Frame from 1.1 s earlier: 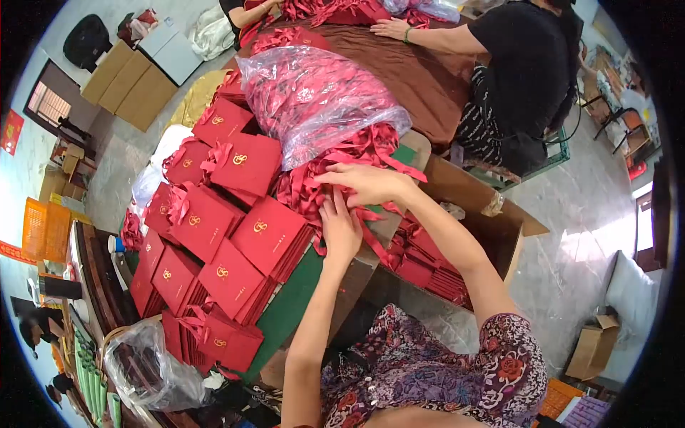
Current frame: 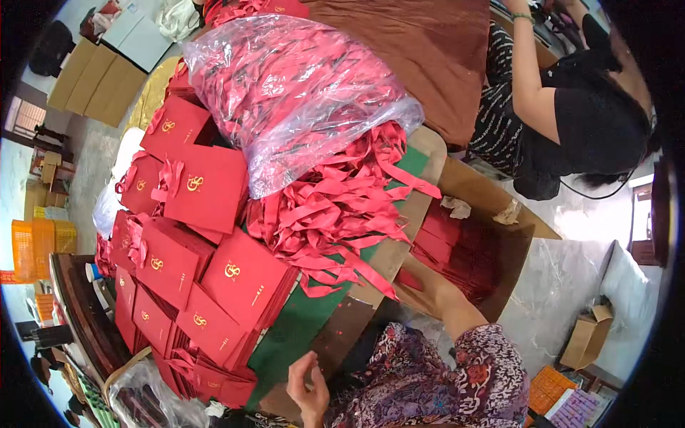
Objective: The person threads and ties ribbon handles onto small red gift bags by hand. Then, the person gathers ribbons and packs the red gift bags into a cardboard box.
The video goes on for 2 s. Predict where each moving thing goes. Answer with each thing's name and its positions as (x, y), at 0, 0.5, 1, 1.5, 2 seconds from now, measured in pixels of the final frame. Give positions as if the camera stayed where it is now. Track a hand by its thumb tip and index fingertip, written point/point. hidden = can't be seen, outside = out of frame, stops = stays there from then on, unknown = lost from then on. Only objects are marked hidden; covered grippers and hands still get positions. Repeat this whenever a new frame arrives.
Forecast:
red ribbon handle: hidden hidden (364, 286) (302, 285) (278, 365)
left hand: (312, 368)/(309, 356) (313, 372)/(310, 362) (296, 398)/(290, 390) (259, 404)/(251, 398) (239, 347)/(210, 337)
right hand: (392, 248)/(391, 237) (395, 243)/(392, 234) (362, 283)/(355, 278) (299, 295)/(304, 270) (293, 371)/(299, 364)

